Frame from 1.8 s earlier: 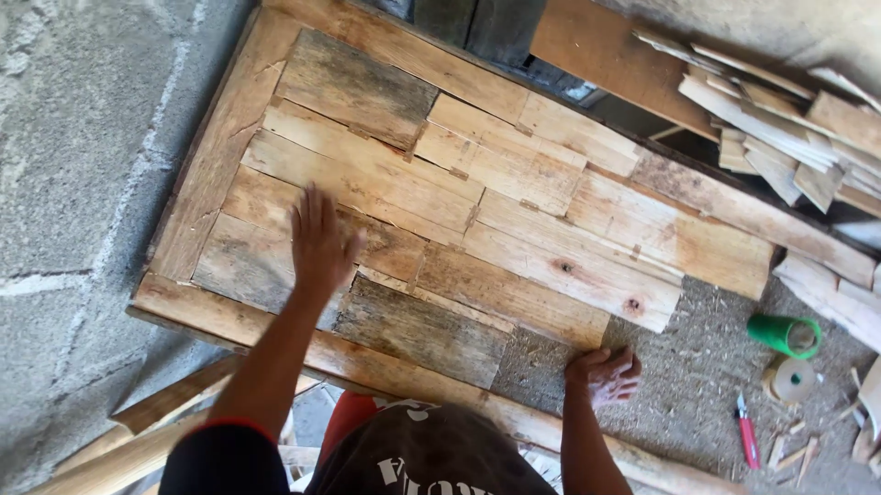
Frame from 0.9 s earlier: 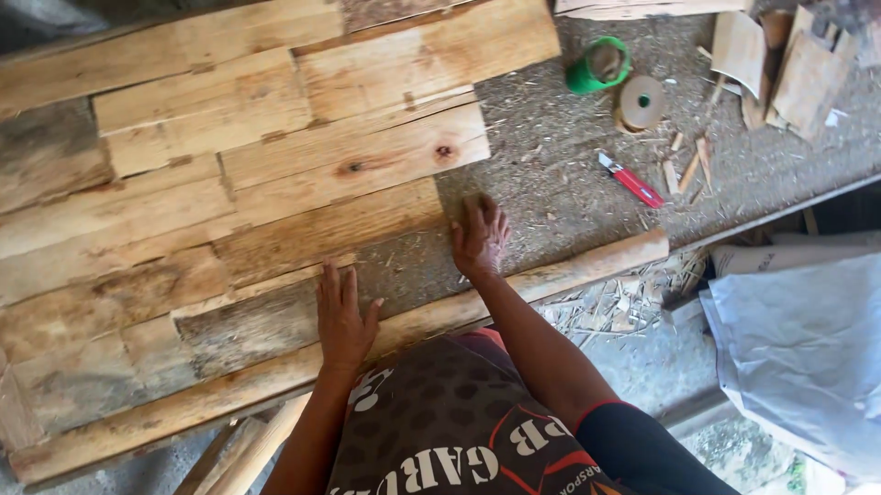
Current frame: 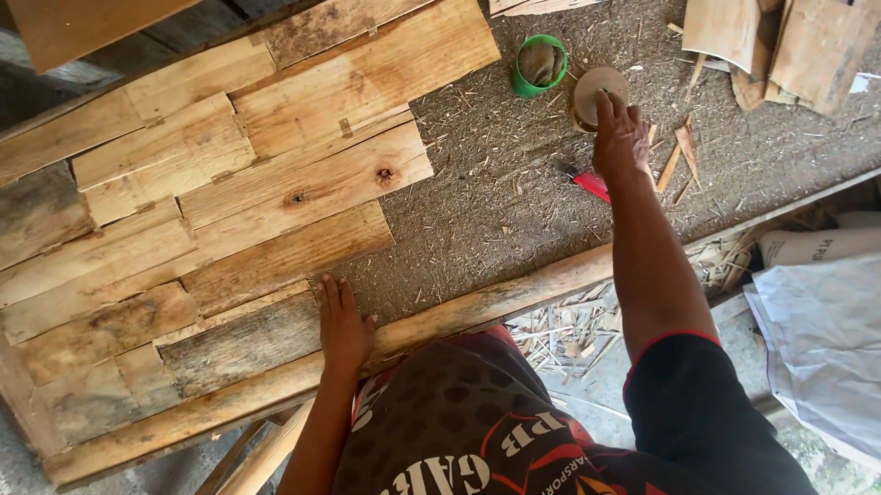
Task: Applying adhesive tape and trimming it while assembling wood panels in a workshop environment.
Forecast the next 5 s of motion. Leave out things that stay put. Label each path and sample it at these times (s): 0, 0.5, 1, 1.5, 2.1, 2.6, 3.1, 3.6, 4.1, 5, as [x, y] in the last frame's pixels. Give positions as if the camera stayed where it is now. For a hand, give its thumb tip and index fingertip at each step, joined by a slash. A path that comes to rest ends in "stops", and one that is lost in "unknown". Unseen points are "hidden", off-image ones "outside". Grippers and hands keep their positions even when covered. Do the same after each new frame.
brown paper tape roll: [600, 96] [606, 108] [507, 171] [467, 179] stops
red utility knife: [591, 184] [591, 184] [591, 184] [567, 178] [550, 210] [509, 244] [503, 243] [498, 239] [506, 240] [520, 222]
short strip of brown tape: hidden hidden hidden hidden hidden hidden hidden hidden [477, 226] [476, 207]
left hand: [373, 315]/[340, 279] [375, 308]/[349, 271] [381, 292]/[362, 269] [445, 240]/[441, 236] [458, 217]/[462, 211] [459, 223]/[466, 219] [471, 233]/[483, 217] [475, 233]/[485, 217] [480, 231]/[481, 188] [471, 214]/[455, 165]
right hand: [608, 139]/[600, 92] [605, 130]/[602, 108] [511, 181]/[506, 171] [561, 198]/[571, 174] [554, 211]/[552, 200] [518, 247]/[511, 237] [515, 248]/[507, 237] [509, 245]/[499, 235] [516, 243]/[505, 237] [480, 211]/[475, 201]

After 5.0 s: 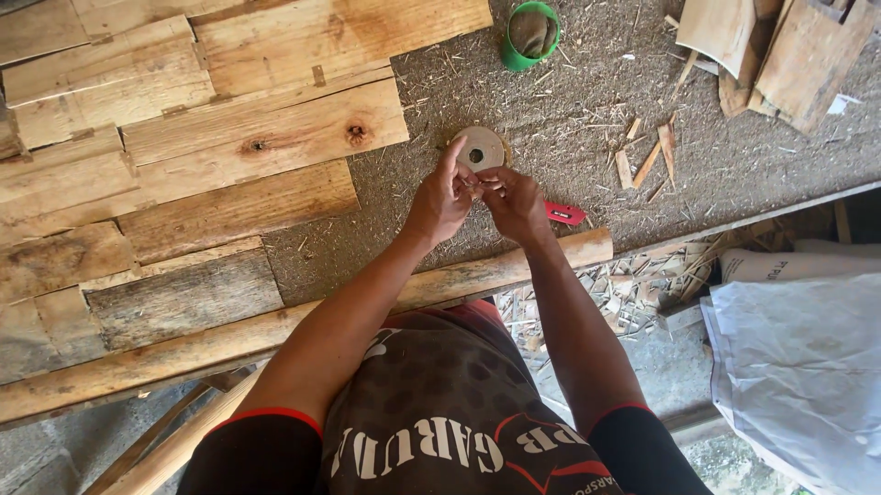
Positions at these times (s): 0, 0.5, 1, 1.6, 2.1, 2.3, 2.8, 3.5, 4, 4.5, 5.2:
short strip of brown tape: [478, 184] [508, 89] [511, 43] [521, 50] [536, 41] [522, 41] [518, 40] [511, 42] [485, 87] [361, 186] [184, 238]
left hand: [471, 191]/[461, 135] [487, 100]/[477, 85] [504, 44]/[487, 69] [515, 39]/[490, 67] [503, 35]/[485, 66] [491, 25]/[476, 46] [509, 44]/[505, 33] [504, 39]/[490, 23] [470, 89]/[466, 73] [366, 192]/[358, 182] [205, 245]/[205, 242]
right hand: [481, 189]/[477, 178] [528, 90]/[524, 90] [537, 40]/[546, 26] [538, 48]/[549, 32] [556, 41]/[574, 26] [544, 33]/[555, 15] [537, 31]/[546, 12] [519, 39]/[536, 28] [515, 39]/[517, 33] [368, 182]/[361, 177] [168, 241]/[155, 229]

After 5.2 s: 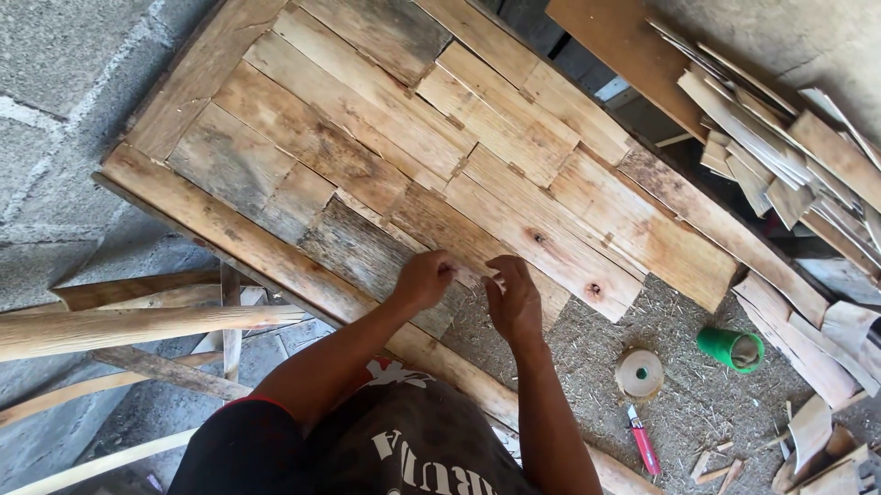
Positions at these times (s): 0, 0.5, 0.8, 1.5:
short strip of brown tape: [469, 269] [443, 134] [428, 59] [447, 33]
left hand: [455, 272]/[453, 268] [395, 116]/[392, 121] [419, 53]/[418, 55] [447, 22]/[448, 20]
right hand: [485, 280]/[489, 267] [586, 346]/[609, 356] stops

